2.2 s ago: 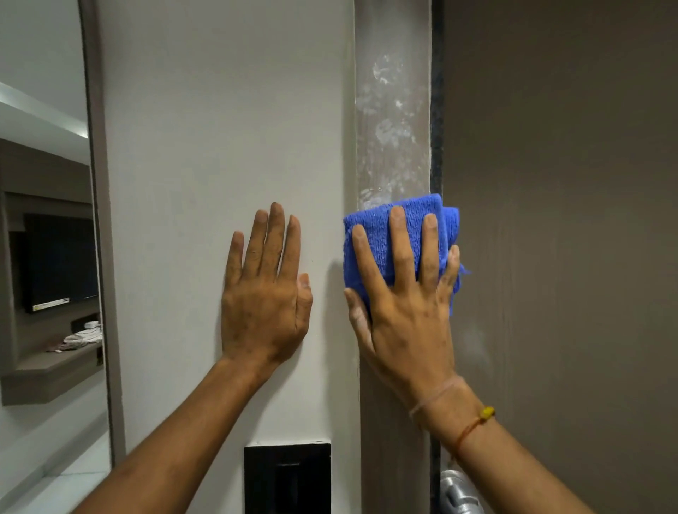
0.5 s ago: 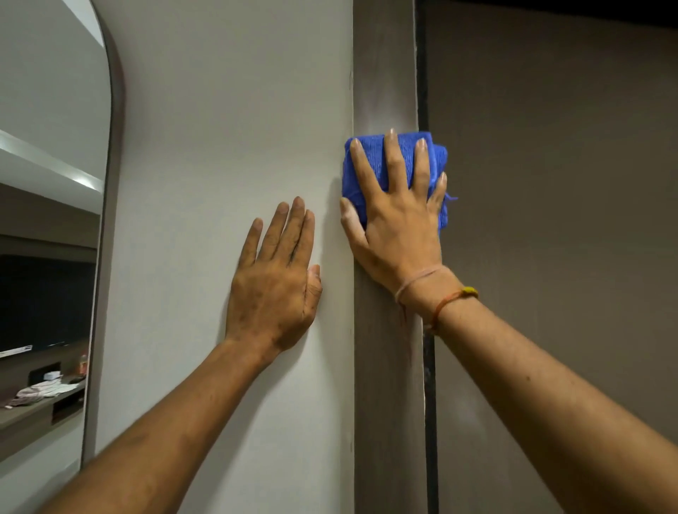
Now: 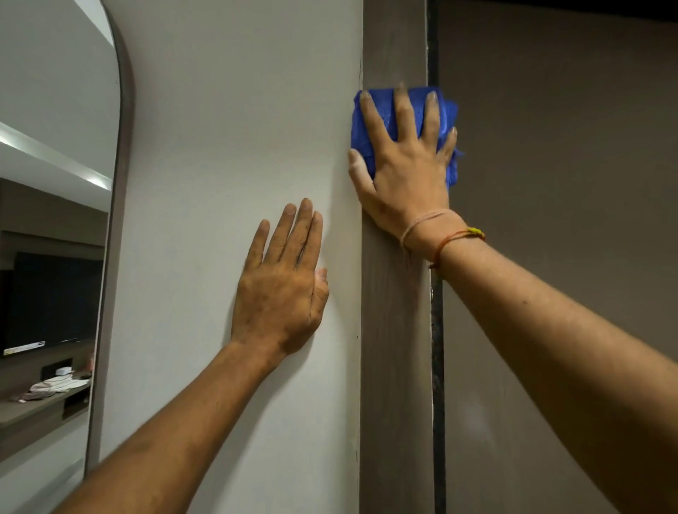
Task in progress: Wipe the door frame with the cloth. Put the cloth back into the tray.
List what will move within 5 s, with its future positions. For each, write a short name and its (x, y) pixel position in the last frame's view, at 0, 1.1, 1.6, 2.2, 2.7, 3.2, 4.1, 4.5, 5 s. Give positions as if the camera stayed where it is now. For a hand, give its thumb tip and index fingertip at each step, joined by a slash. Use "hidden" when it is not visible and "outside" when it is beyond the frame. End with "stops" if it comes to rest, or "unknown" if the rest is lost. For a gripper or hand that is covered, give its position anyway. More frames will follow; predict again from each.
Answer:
blue microfiber cloth: (404, 135) (404, 194) (404, 213) (404, 232) (403, 191) (404, 174) (412, 321) outside hidden
left hand: (321, 267)/(312, 214) (330, 201)/(315, 144) (329, 202)/(315, 146) (328, 203)/(315, 146) (330, 204)/(315, 149) (326, 225)/(312, 170) (328, 254)/(309, 200) outside unknown
right hand: (350, 150)/(370, 91) (346, 215)/(368, 156) (348, 228)/(371, 169) (348, 255)/(366, 195) (347, 205)/(369, 143) (349, 191)/(369, 130) (374, 357)/(377, 293) outside unknown

